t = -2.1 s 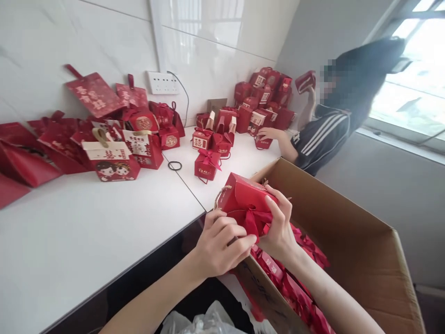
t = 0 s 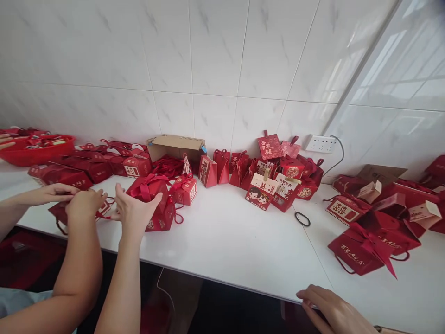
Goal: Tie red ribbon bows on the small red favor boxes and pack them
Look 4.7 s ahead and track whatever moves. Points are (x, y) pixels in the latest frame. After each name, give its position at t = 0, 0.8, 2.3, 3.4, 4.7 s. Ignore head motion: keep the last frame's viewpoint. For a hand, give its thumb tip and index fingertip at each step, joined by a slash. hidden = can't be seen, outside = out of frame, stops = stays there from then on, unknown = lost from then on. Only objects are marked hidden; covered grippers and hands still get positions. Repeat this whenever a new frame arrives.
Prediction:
red favor box with ribbon bow: (146, 192) (288, 278) outside hidden hidden
red favor box with bow and gold lettering: (364, 247) (364, 247) (364, 247) (296, 247) (296, 263)
left hand: (162, 192)/(120, 181) (282, 289)/(280, 237) outside (314, 274)/(284, 226) (304, 251)/(306, 255)

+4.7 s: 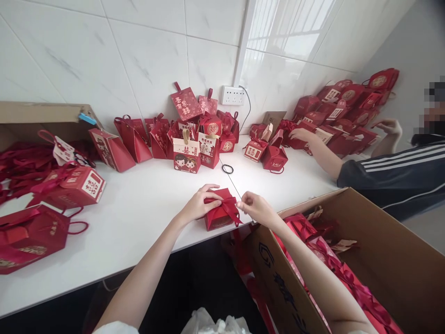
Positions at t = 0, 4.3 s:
red favor box with bow and white label: (255, 150) (248, 163)
left hand: (221, 200)/(224, 201) (255, 270)/(270, 279)
right hand: (231, 204)/(241, 208) (248, 172)/(255, 149)

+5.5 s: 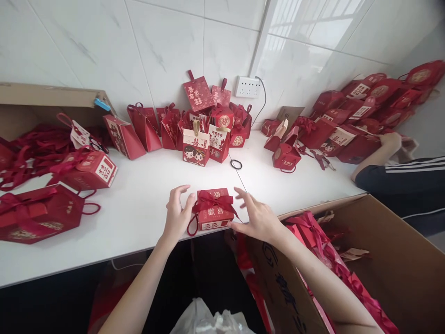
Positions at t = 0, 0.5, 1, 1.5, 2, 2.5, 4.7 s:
red favor box with bow and white label: (214, 209) (219, 204) (239, 201) (306, 209) (358, 229) (319, 221) hidden
left hand: (193, 192)/(190, 187) (209, 200)/(205, 203) (228, 215)/(229, 220) (259, 218)/(263, 219) (281, 260)/(291, 247) (318, 300)/(313, 274) unknown
right hand: (227, 224)/(231, 187) (222, 222)/(227, 182) (240, 215)/(257, 183) (334, 211)/(295, 206) (354, 234)/(387, 225) (322, 225)/(325, 222) (146, 211)/(142, 184)

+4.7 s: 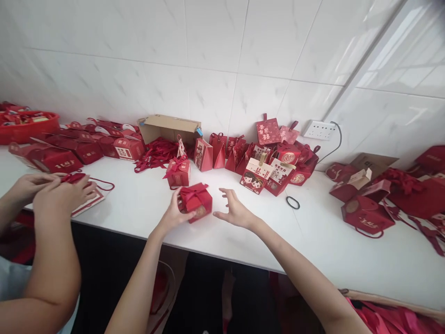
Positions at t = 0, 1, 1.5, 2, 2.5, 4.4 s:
red favor box with bow and red cord handles: hidden (267, 234) (270, 234) (269, 233) (269, 234) (440, 312)
right hand: (215, 215)/(217, 192) (264, 254)/(270, 214) (264, 260)/(272, 222) (275, 252)/(269, 249) (267, 250)/(276, 215) (404, 332)/(382, 283)

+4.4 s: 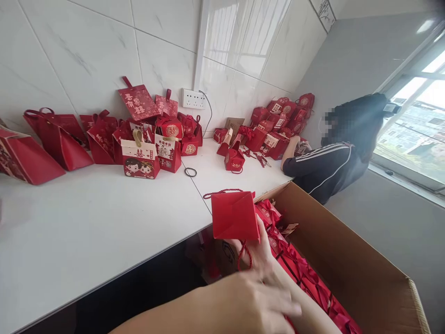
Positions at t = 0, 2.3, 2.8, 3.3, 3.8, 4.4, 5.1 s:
red favor box with bow and white label: hidden (42, 237) (172, 237) (169, 234) (172, 231) (176, 231) (173, 234)
left hand: (280, 321)/(296, 316) (63, 246)/outside (156, 248)/(153, 224) (156, 243)/(161, 242) (161, 227)/(169, 226) (176, 222)/(172, 229) (174, 224)/(171, 230)

